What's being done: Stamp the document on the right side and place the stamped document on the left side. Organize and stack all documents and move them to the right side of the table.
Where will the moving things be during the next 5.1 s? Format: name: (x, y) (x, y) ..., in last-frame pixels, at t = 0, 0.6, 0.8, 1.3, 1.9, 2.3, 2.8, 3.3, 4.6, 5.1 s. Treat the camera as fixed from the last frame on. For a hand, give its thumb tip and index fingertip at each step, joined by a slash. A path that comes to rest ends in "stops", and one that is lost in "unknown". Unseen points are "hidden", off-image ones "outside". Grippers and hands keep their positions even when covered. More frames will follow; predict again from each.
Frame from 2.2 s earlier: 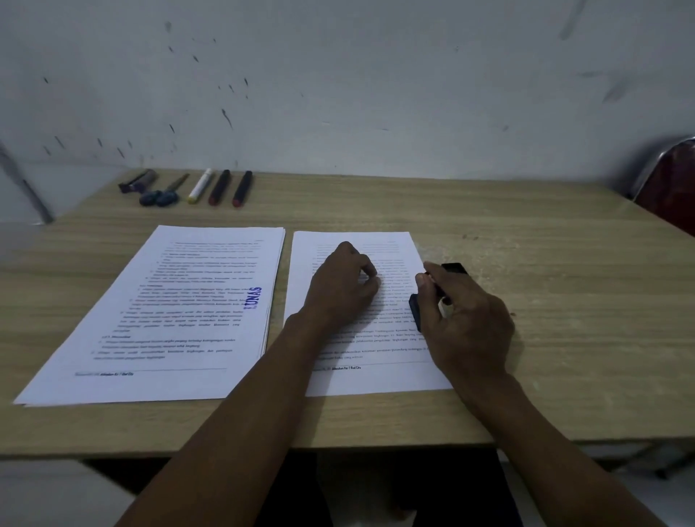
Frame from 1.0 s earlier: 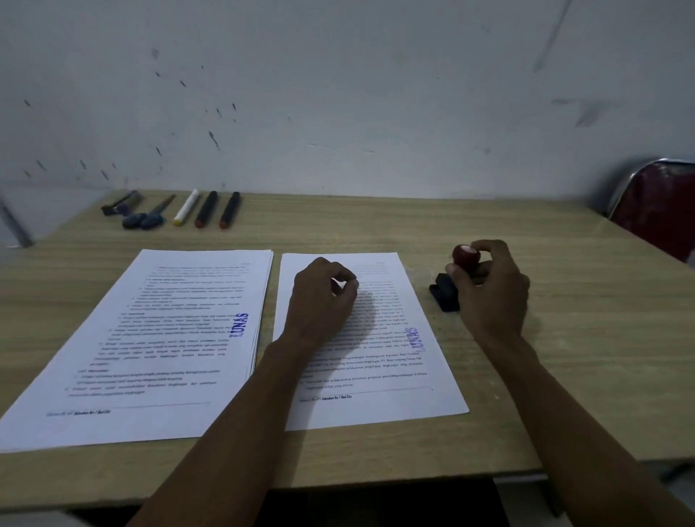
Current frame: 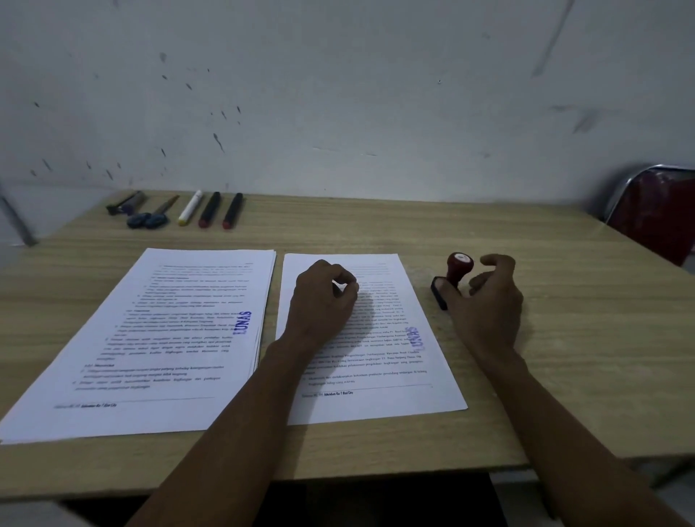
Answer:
single printed sheet: (365, 331) (365, 331) (365, 331) (362, 326) (354, 269) (334, 264) (193, 306) (146, 337) hidden hidden
stack of printed papers: (174, 335) (174, 335) (174, 335) (174, 335) (174, 335) (174, 335) (174, 335) (174, 335) (178, 318) (201, 206)
left hand: (356, 282)/(353, 281) (370, 325)/(350, 292) (369, 324)/(349, 291) (370, 325)/(349, 295) (327, 264)/(265, 237) (273, 246)/(262, 253) (156, 254)/(145, 259) (124, 293)/(98, 290) (132, 288)/(122, 276) (131, 216)/(120, 173)
right hand: (437, 279)/(481, 262) (394, 341)/(431, 328) (392, 346)/(433, 335) (422, 360)/(440, 329) (424, 302)/(426, 315) (419, 292)/(419, 300) (296, 320)/(304, 339) (229, 346)/(251, 350) (231, 346)/(268, 305) (294, 221)/(280, 189)

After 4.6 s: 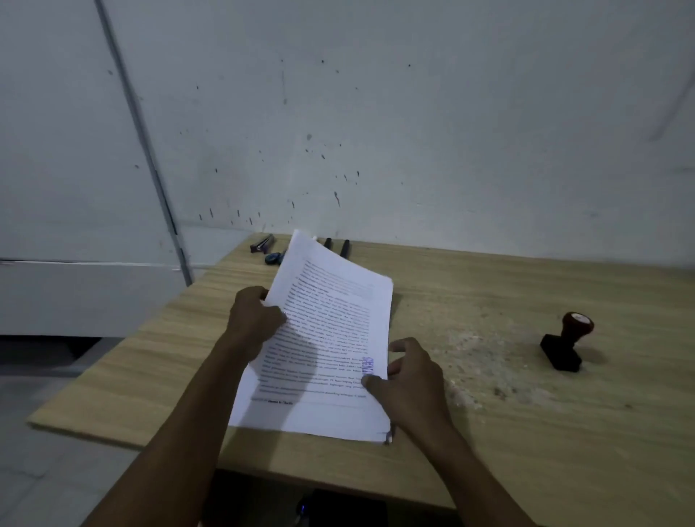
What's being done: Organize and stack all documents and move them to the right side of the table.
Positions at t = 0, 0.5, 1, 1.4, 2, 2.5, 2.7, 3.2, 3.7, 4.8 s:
stack of printed papers: (323, 342) (380, 257) (429, 271) (426, 270) (522, 266) outside outside outside outside outside
left hand: (284, 313)/(278, 303) (316, 261)/(311, 230) (363, 271)/(364, 245) (368, 272)/(367, 252) (427, 231)/(439, 224) (595, 246)/(595, 252) (625, 260)/(635, 258) (645, 303)/(651, 300) (652, 296)/(657, 289) (663, 288)/(667, 283)
right hand: (361, 373)/(389, 342) (434, 273)/(427, 248) (465, 287)/(466, 267) (460, 297)/(459, 277) (562, 258)/(573, 236) outside outside outside outside outside

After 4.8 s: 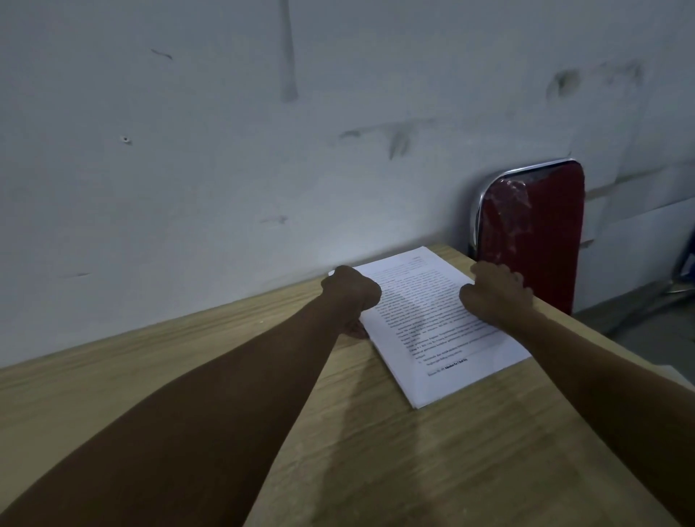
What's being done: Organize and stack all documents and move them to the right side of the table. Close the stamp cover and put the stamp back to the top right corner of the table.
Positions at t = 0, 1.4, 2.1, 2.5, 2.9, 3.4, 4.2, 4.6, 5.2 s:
rubber stamp with red handle: outside outside outside outside outside outside (221, 465) (290, 381) (329, 279)
left hand: (369, 305)/(367, 301) outside outside outside outside outside outside/(144, 501) (263, 469)/(243, 361) (250, 339)/(248, 307)
right hand: (468, 293)/(475, 273) outside outside outside outside outside (107, 524)/(172, 455) (238, 401)/(258, 366) (304, 279)/(317, 263)

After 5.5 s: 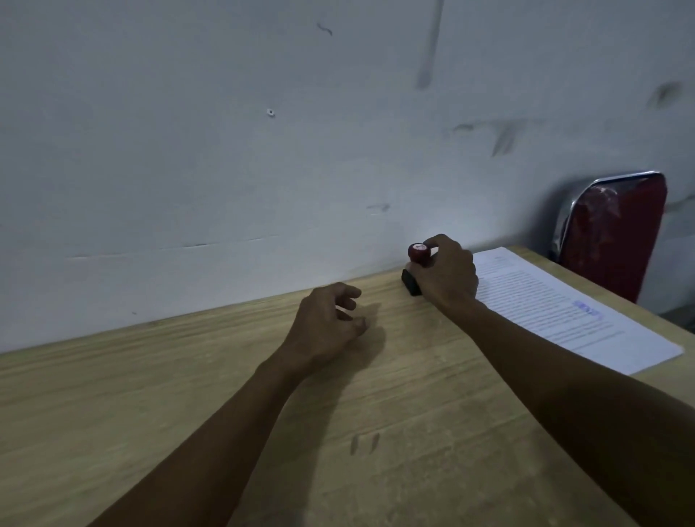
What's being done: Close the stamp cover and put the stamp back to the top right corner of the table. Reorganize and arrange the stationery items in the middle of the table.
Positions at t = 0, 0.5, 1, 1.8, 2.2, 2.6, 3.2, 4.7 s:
left hand: (369, 320)/(360, 290) (370, 320)/(361, 289) (339, 343)/(326, 307) outside outside outside outside outside
right hand: (409, 263)/(422, 247) (408, 268)/(428, 242) (387, 323)/(393, 318) outside outside outside outside outside

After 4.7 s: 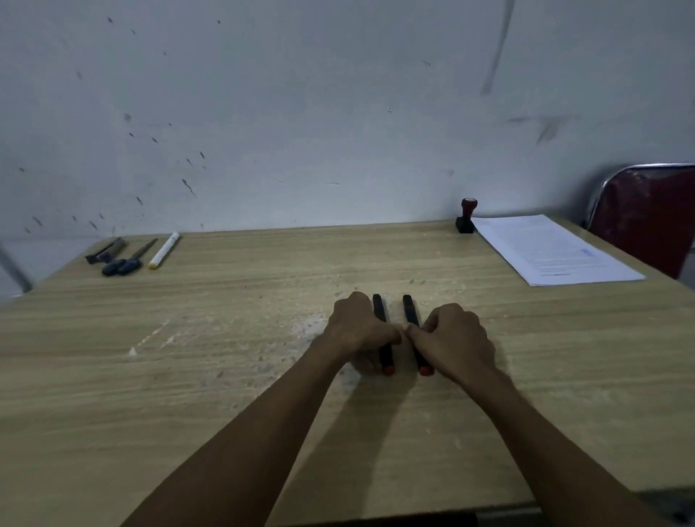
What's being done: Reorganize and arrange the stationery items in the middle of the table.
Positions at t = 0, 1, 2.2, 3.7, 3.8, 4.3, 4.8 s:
black marker with red end: (383, 335) (348, 309) stops
white marker with yellow end: (164, 251) (164, 251) (169, 251) (343, 324) (344, 326) (343, 325) (336, 318)
scissors with blue-black handles: (130, 261) (130, 261) (129, 254) (291, 334) (296, 340) (311, 355) (300, 354)
left hand: (401, 338)/(374, 328) (258, 295)/(252, 300) (141, 258)/(127, 259) (286, 311)/(281, 312) (290, 324)/(289, 317) (311, 336)/(302, 317) (310, 308)/(293, 307)
right hand: (402, 322)/(422, 336) (279, 298)/(293, 302) (155, 253)/(162, 246) (337, 325)/(351, 326) (341, 328)/(352, 328) (334, 326)/(355, 327) (325, 317)/(347, 312)

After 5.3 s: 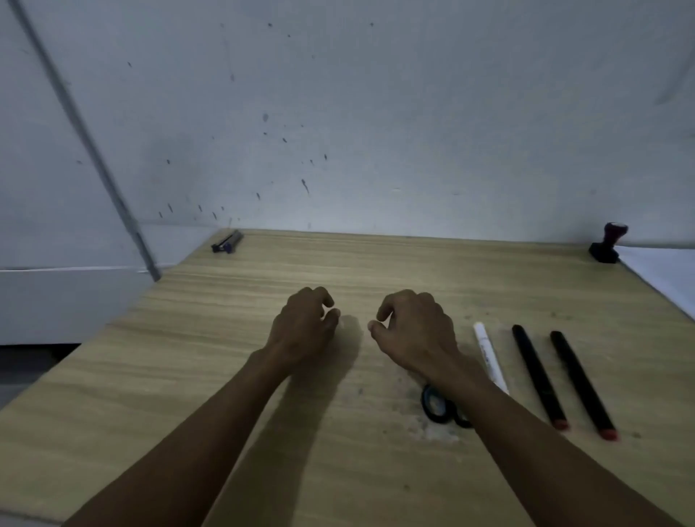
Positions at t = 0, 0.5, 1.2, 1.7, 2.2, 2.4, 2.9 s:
small metal stapler: (227, 242) (227, 242) (241, 249) (317, 303) (395, 358) (395, 363) (398, 372)
left hand: (338, 307)/(331, 302) (239, 266)/(231, 256) (251, 248)/(228, 254) (328, 310)/(311, 322) (401, 367)/(382, 369) (406, 374)/(381, 369) (414, 357)/(364, 349)
right hand: (367, 319)/(378, 314) (290, 288)/(297, 286) (298, 276)/(303, 273) (349, 319)/(360, 312) (452, 359)/(460, 354) (463, 365)/(472, 360) (477, 364)/(486, 359)

